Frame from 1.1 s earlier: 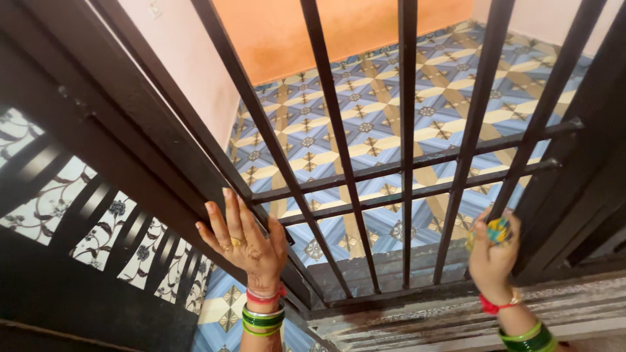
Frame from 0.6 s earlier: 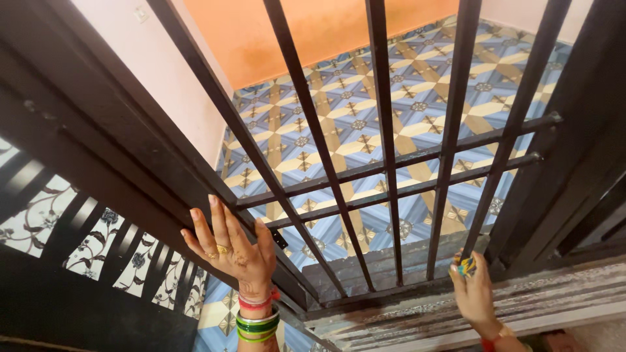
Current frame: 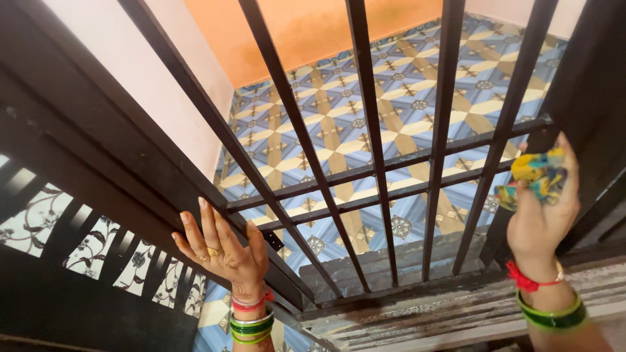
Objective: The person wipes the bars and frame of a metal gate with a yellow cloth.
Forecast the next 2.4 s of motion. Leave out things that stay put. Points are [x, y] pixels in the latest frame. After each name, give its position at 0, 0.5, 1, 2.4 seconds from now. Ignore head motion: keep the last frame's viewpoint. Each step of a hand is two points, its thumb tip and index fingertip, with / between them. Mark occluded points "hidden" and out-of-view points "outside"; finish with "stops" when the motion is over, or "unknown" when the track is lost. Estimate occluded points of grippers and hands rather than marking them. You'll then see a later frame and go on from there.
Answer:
yellow patterned cloth: [536, 178] [500, 238] [506, 261] [454, 181]
right hand: [525, 181]/[558, 142] [487, 237]/[488, 223] [500, 267]/[521, 243] [465, 170]/[454, 154]

